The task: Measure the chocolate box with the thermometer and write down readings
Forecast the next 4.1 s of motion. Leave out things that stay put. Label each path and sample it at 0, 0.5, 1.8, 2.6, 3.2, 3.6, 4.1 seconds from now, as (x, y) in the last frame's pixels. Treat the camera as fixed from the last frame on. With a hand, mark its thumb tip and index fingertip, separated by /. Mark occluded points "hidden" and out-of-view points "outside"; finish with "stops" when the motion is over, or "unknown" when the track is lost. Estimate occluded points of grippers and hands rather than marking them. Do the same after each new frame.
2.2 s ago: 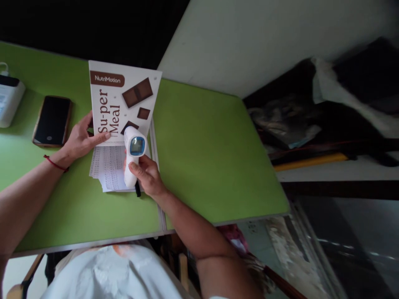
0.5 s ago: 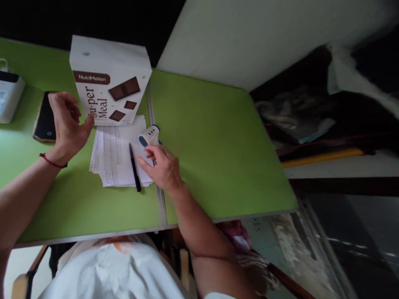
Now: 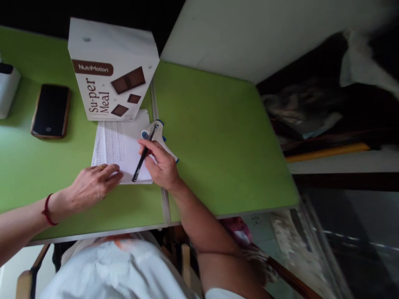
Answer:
black pen: (144, 154) (155, 166) (150, 172) (151, 172) (153, 170) stops
right hand: (145, 155)/(135, 145) (141, 158)/(136, 150) (128, 166)/(133, 171) (128, 167)/(134, 171) (130, 165)/(136, 169) (130, 166)/(136, 171) (132, 164)/(138, 168)

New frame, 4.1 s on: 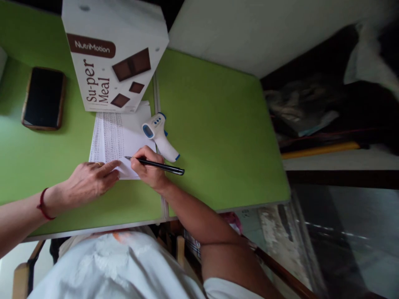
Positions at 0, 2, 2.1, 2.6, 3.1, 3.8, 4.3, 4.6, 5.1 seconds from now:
white chocolate Super Meal box: (113, 58) hidden (108, 62) (114, 70) (122, 80) (123, 80) (123, 78) stops
white and blue infrared thermometer: (159, 135) (159, 135) (155, 124) (163, 132) (142, 136) stops
black pen: (155, 164) (132, 164) (132, 175) stops
right hand: (131, 158)/(137, 163) (141, 147)/(129, 138) (146, 142)/(143, 130) (157, 141)/(148, 144) (136, 144)/(132, 147) (137, 145)/(131, 149) (136, 144)/(133, 149) (136, 145)/(132, 148) (135, 147)/(134, 149)

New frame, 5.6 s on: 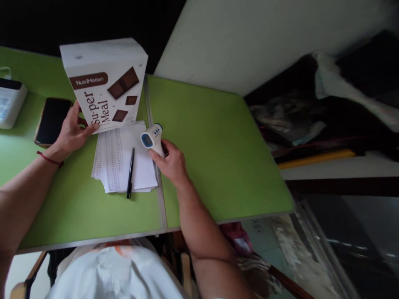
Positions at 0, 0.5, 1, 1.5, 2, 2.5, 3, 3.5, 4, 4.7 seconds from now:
white chocolate Super Meal box: (106, 87) (116, 90) stops
white and blue infrared thermometer: (153, 140) (151, 143) (153, 149) stops
black pen: (131, 173) (131, 173) (129, 179) (155, 180) (153, 181) (150, 181) (150, 181) (150, 181) (152, 180) (154, 178)
left hand: (102, 127)/(91, 106) (95, 117)/(81, 106) (110, 176)/(109, 167) (115, 189)/(116, 170) (116, 189)/(115, 184) stops
right hand: (149, 151)/(154, 145) (146, 156)/(144, 147) (138, 167)/(134, 171) (127, 175)/(131, 172) (128, 175)/(134, 180) (126, 176)/(132, 180) (127, 176)/(133, 181) (128, 175)/(133, 181) (129, 173)/(135, 179) (132, 172)/(138, 177)

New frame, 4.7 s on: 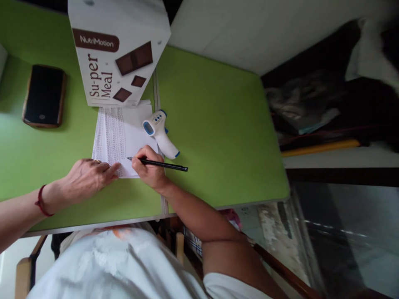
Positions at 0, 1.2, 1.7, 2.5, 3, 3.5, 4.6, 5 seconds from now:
white chocolate Super Meal box: (117, 53) (117, 53) (117, 53) (113, 54) (121, 75) (123, 74) (127, 72) (121, 74)
white and blue infrared thermometer: (160, 132) (160, 132) (160, 132) (156, 122) (141, 133) (142, 136) (151, 138) (164, 125)
black pen: (158, 164) (157, 164) (157, 164) (146, 170) stops
left hand: (114, 173)/(114, 168) (114, 173)/(114, 169) (116, 175)/(113, 172) (108, 102)/(94, 83) (108, 120)/(100, 95) (106, 119)/(102, 100) (110, 121)/(99, 90) (105, 118)/(95, 86)
right hand: (133, 157)/(139, 163) (132, 157)/(138, 163) (141, 149)/(137, 147) (151, 137)/(152, 129) (136, 140)/(136, 143) (137, 142)/(136, 144) (144, 142)/(142, 138) (157, 135)/(163, 130)

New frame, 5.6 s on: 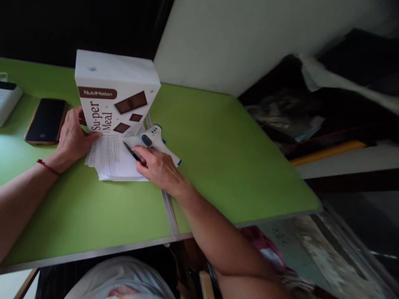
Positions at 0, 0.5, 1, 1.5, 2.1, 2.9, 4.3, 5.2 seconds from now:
black pen: (135, 155) (199, 155) (155, 153) (144, 163) (145, 165) (150, 164) (152, 167) (155, 165)
left hand: (100, 133)/(88, 115) (106, 166)/(104, 146) (110, 183)/(115, 182) (110, 188)/(117, 183) stops
right hand: (138, 162)/(131, 154) (194, 146)/(170, 132) (134, 159)/(136, 158) (124, 166)/(129, 170) (125, 167)/(129, 171) (127, 165)/(132, 169) (127, 165)/(132, 170) (130, 162)/(134, 168)

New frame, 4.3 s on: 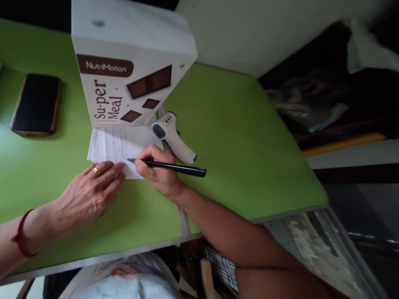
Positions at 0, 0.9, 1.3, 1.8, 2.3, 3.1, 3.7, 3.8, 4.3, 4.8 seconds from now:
white chocolate Super Meal box: (128, 63) (128, 63) (128, 63) (128, 63) (126, 73) stops
white and blue infrared thermometer: (172, 136) (172, 136) (172, 136) (172, 136) (172, 136) (160, 137) (148, 138) stops
black pen: (168, 166) (171, 164) (169, 165) (170, 168) (152, 162) (169, 189) stops
left hand: (116, 187)/(122, 179) (116, 187)/(121, 179) (116, 186)/(122, 179) (121, 187)/(120, 185) (107, 119)/(96, 98) (106, 110)/(102, 104) (112, 119)/(103, 110) (112, 119)/(103, 110) (111, 118)/(103, 110) (112, 118)/(102, 113)
right hand: (135, 161)/(141, 166) (138, 158)/(143, 165) (136, 159)/(141, 165) (148, 150)/(140, 148) (152, 149)/(136, 145) (160, 143)/(143, 150) (142, 149)/(139, 153) (145, 146)/(139, 153) (142, 147)/(138, 151) (142, 149)/(139, 152)

